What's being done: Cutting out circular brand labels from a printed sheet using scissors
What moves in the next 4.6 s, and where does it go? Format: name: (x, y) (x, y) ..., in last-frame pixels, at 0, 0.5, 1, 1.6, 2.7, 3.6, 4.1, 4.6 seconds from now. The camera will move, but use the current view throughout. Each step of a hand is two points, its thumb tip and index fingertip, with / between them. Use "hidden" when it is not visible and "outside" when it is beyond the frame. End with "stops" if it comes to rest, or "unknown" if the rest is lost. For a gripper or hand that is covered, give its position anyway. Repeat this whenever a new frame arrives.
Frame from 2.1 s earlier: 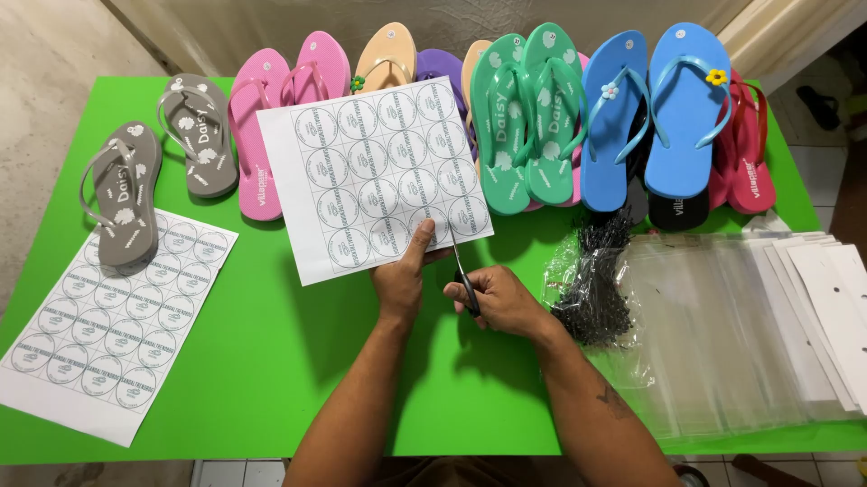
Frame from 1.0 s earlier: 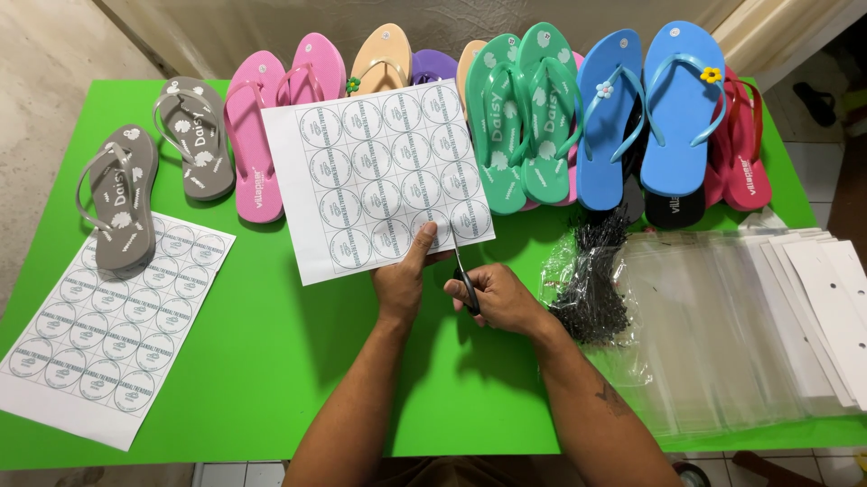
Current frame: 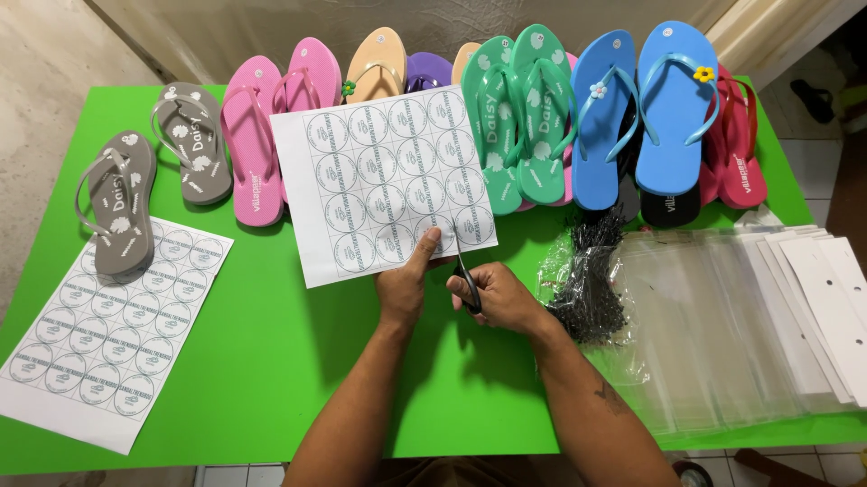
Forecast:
printed sheet of circular labels: (385, 185) (384, 186) (384, 187) (392, 187) (392, 187) (403, 197) stops
left hand: (442, 230)/(413, 213) (448, 231)/(420, 212) (443, 227)/(420, 215) (453, 235)/(424, 216) (440, 231)/(419, 222) (447, 229)/(425, 223) (446, 231)/(426, 227) (440, 236)/(421, 231)

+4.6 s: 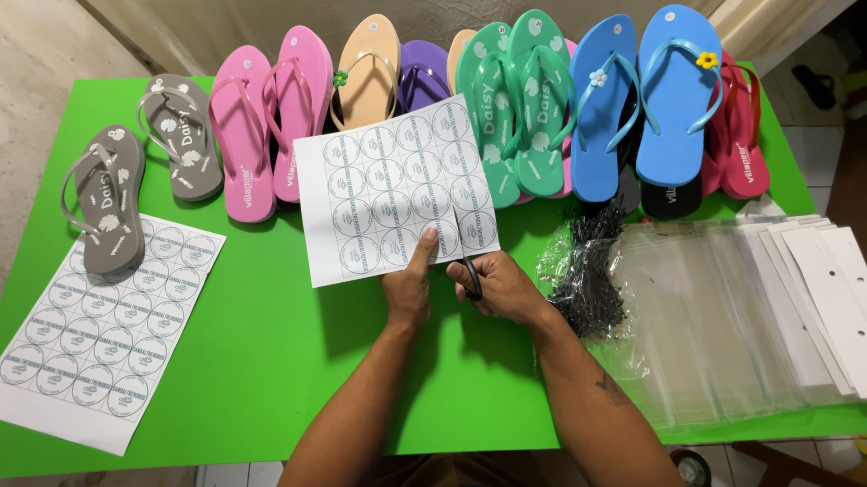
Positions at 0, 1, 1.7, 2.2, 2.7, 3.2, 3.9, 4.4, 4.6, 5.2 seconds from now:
left hand: (436, 231)/(416, 226) (440, 232)/(415, 220) (432, 225)/(425, 242) (245, 204)/(306, 189) (347, 220)/(335, 205) (354, 227)/(343, 209) (361, 222)/(348, 209) (366, 226)/(351, 213) stops

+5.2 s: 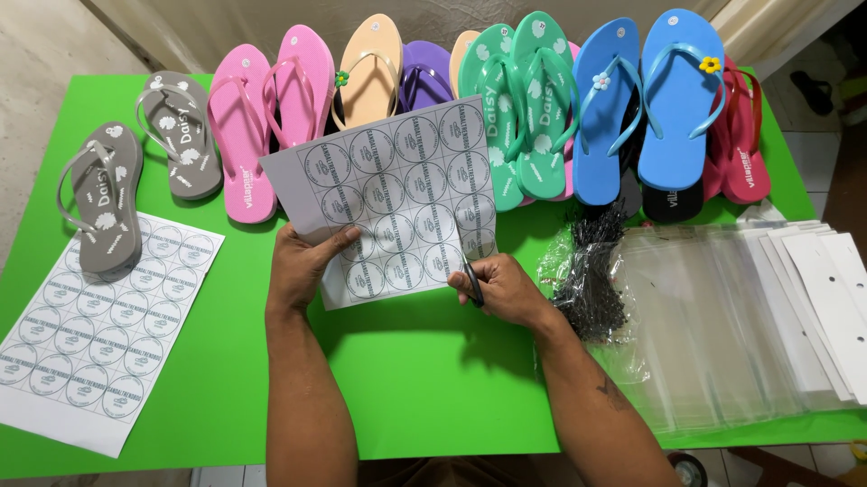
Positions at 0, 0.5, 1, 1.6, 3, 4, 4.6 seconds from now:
printed sheet of circular labels: (390, 202) (388, 201) (392, 206) (394, 206) (399, 213) (398, 212) (403, 216)
left hand: (366, 231)/(352, 215) (366, 230)/(353, 215) (370, 236)/(356, 220) (370, 234)/(358, 216) (375, 240)/(362, 225) (374, 236)/(359, 223) (379, 243)/(364, 229)

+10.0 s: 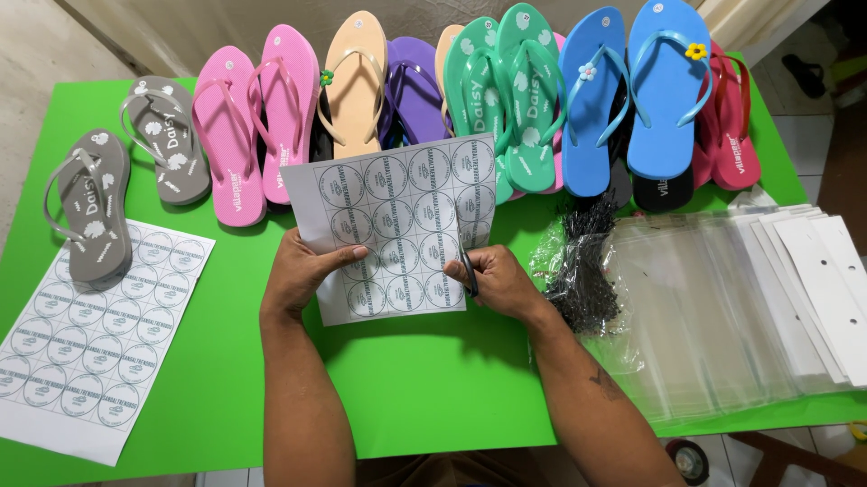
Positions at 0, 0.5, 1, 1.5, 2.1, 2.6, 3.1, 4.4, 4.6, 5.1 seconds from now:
printed sheet of circular labels: (396, 229) (394, 230) (399, 239) (399, 238) (399, 238) (398, 237) (398, 238) (403, 244) stops
left hand: (375, 252)/(360, 230) (374, 254)/(362, 233) (379, 260)/(366, 236) (379, 259)/(367, 237) (378, 258)/(368, 239) (380, 259)/(368, 240) (381, 259)/(369, 240) (383, 263)/(371, 247) stops

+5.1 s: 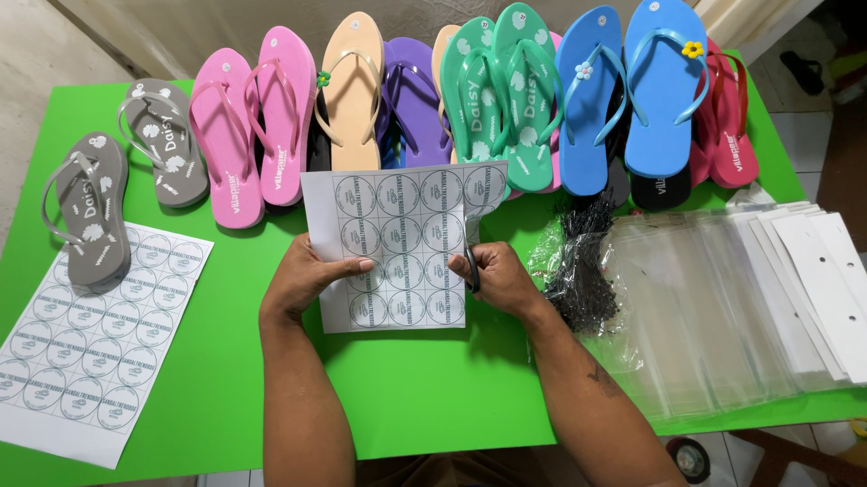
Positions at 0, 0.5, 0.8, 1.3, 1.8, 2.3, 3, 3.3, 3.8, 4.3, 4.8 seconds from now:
printed sheet of circular labels: (401, 248) (403, 248) (403, 248) (402, 248) (405, 251) (403, 256) (402, 256) (405, 258) (405, 263) stops
left hand: (382, 265)/(371, 249) (383, 266)/(372, 250) (384, 266)/(373, 249) (382, 265)/(370, 246) (381, 269)/(372, 248) (378, 274)/(371, 248) (382, 275)/(375, 248) (384, 277)/(377, 252) (386, 281)/(379, 256) stops

